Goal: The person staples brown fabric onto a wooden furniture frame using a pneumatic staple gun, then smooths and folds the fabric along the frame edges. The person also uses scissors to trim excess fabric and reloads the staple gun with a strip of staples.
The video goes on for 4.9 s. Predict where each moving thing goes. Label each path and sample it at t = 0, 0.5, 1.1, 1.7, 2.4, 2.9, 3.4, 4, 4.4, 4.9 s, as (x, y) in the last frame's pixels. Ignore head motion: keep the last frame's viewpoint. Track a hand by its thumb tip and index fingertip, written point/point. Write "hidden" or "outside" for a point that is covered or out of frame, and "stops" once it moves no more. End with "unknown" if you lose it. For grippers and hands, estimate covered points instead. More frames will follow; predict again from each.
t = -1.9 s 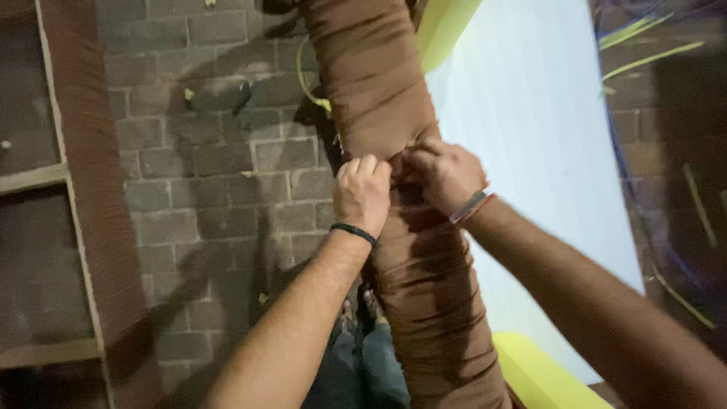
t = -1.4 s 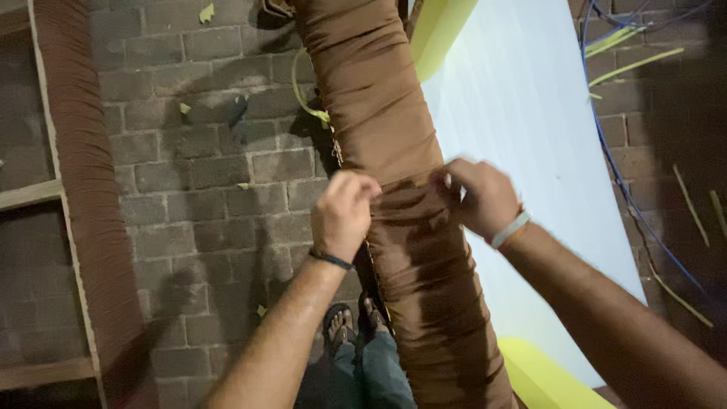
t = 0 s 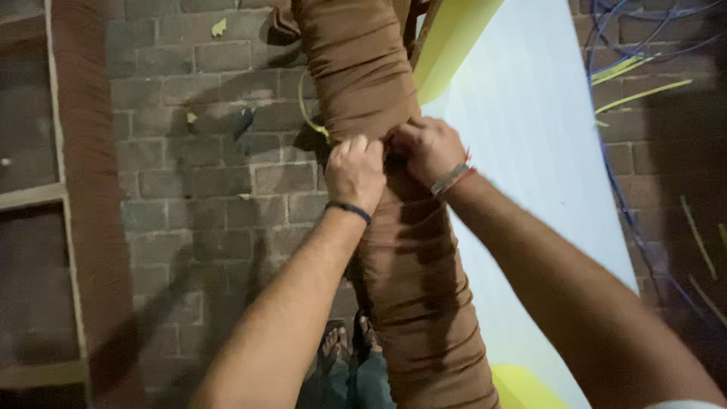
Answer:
pleated brown fabric: (407, 222) (401, 228) (411, 283) (410, 269) (391, 202) (393, 204) (395, 201) (394, 199) (393, 194) (392, 191)
left hand: (372, 155)/(374, 157) (362, 159)/(340, 132) (411, 303)/(393, 258) (422, 336)/(424, 291) (379, 162)/(368, 134) (375, 149)/(369, 153) (357, 158)/(362, 158) (350, 121)/(346, 122) (363, 120)/(357, 101) (339, 115)/(348, 114)
right hand: (403, 147)/(395, 134) (432, 167)/(439, 148) (418, 327)/(425, 275) (431, 338)/(461, 294) (399, 159)/(390, 124) (404, 153)/(397, 124) (418, 171)/(409, 157) (399, 115)/(396, 99) (393, 101)/(384, 77) (406, 111)/(403, 90)

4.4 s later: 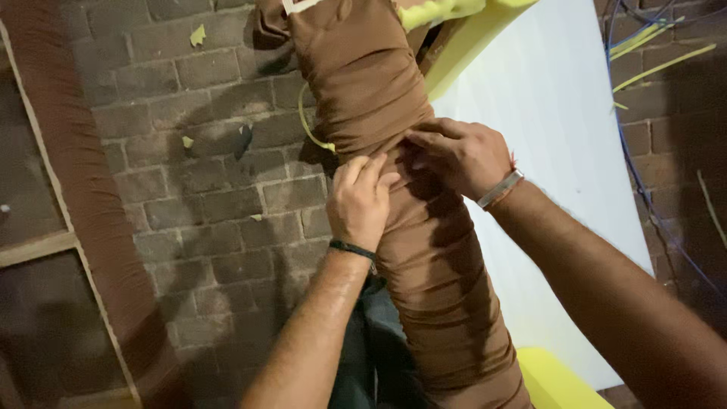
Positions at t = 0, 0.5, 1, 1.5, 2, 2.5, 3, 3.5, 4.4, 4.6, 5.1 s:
pleated brown fabric: (432, 261) (431, 260) (434, 262) (425, 245) (422, 245) (419, 238) (414, 227) (415, 221) (417, 224) (416, 221) (412, 212)
left hand: (389, 178)/(381, 159) (364, 177)/(373, 175) (388, 206)/(384, 206) (369, 168)/(355, 150) (368, 160)/(369, 161) (373, 132)/(367, 138) (373, 136)/(352, 122) (348, 96)/(351, 101) (362, 107)/(342, 89) (356, 95)/(350, 97) (352, 69)/(341, 65)
right hand: (422, 160)/(411, 137) (437, 172)/(433, 152) (440, 197)/(433, 185) (437, 157)/(433, 136) (425, 152)/(417, 134) (414, 123)/(409, 112) (408, 109)/(395, 89) (403, 123)/(394, 96) (395, 93)/(385, 69) (395, 80)/(388, 69) (379, 53)/(373, 40)

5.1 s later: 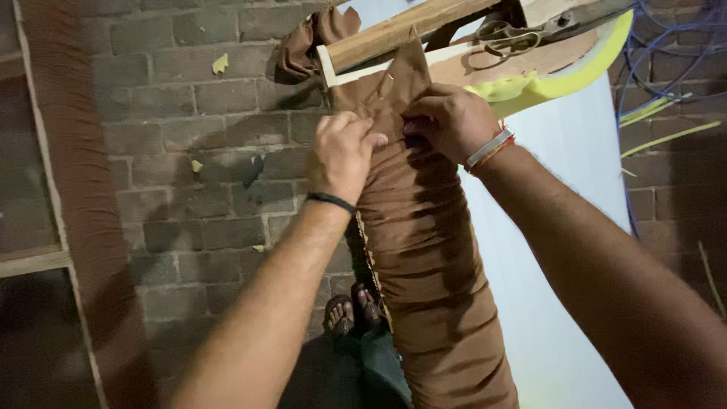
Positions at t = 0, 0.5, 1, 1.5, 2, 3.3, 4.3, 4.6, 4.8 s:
pleated brown fabric: (432, 284) (438, 293) (439, 342) (442, 368) (434, 354) (435, 362) (425, 342) (435, 349) (436, 342)
left hand: (382, 134)/(371, 128) (406, 212)/(383, 167) (432, 346)/(431, 295) (447, 221)/(443, 160) (450, 322)/(435, 290) (376, 125)/(383, 72) (392, 220)/(380, 212) (391, 224)/(386, 223) (379, 212)/(376, 210)
right hand: (412, 123)/(407, 110) (412, 208)/(418, 155) (437, 332)/(480, 295) outside outside (393, 244)/(462, 258) (424, 223)/(416, 197) (427, 205)/(425, 196) (458, 208)/(461, 194)

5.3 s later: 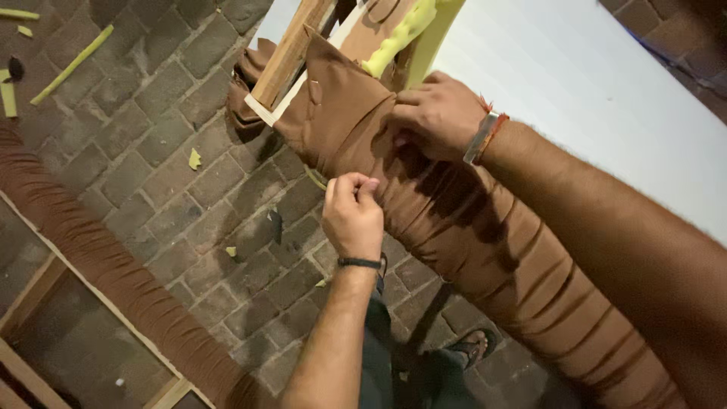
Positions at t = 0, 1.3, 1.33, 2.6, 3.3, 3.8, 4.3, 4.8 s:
pleated brown fabric: (505, 259) (510, 264) (507, 264) (522, 284) (522, 284) (554, 311) (581, 345) (656, 370)
left hand: (369, 178)/(362, 182) (352, 168)/(338, 161) (353, 168)/(336, 158) (512, 300)/(535, 247) outside (681, 396)/(706, 403) (662, 379)/(667, 377) (646, 381)/(680, 341)
right hand: (405, 136)/(392, 113) (430, 144)/(418, 126) (422, 138)/(415, 121) (570, 384)/(619, 377) outside outside outside outside

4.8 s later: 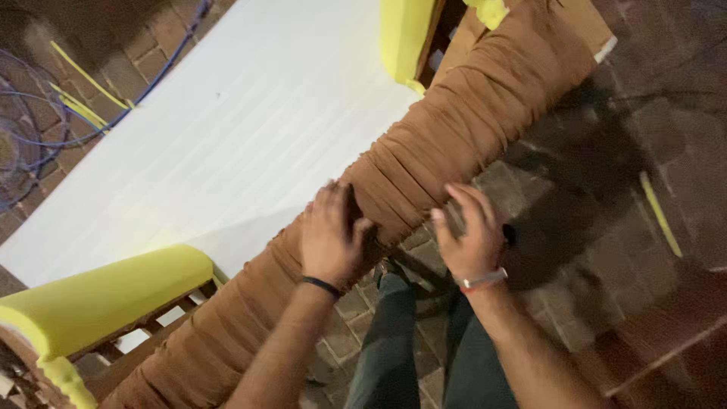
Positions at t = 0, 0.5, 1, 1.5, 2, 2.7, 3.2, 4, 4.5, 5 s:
blue pneumatic staple gun: outside outside outside outside outside outside outside (633, 56) outside outside
pleated brown fabric: (341, 225) (372, 210) stops
left hand: (366, 215)/(334, 181) (358, 213)/(339, 184) (500, 149)/(470, 100) (368, 165)/(328, 167) (396, 147)/(359, 147) (403, 155)/(366, 154) (404, 151)/(368, 150) (415, 138)/(366, 134) (467, 154)/(405, 153) outside
right hand: (435, 213)/(449, 192) (373, 228)/(382, 178) (449, 256)/(451, 231) (549, 146)/(550, 131) (537, 127)/(535, 109) outside outside (639, 81)/(648, 73) (589, 13)/(609, 17) outside

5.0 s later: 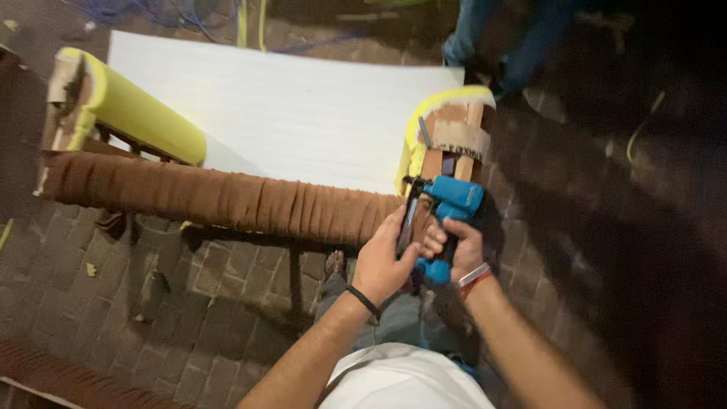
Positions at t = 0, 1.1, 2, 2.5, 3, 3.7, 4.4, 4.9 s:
blue pneumatic staple gun: (441, 218) (368, 172) (313, 193) (274, 230) (259, 272) (234, 297) (146, 366) (160, 374)
strip of staples: (425, 132) (425, 132) (425, 132) (424, 133) (422, 134) (343, 201) (148, 342) hidden
left hand: (413, 246)/(399, 207) (294, 206)/(306, 191) (286, 213)/(314, 224) (296, 245)/(298, 250) (282, 281)/(287, 285) (252, 316)/(254, 313) (155, 407)/(163, 402) (166, 407)/(176, 404)
right hand: (449, 220)/(434, 221) (381, 175)/(374, 181) (315, 190)/(310, 202) (395, 142)/(409, 115) (412, 152)/(422, 140) (336, 203)/(334, 198) (147, 343)/(159, 339) (148, 360)/(161, 365)

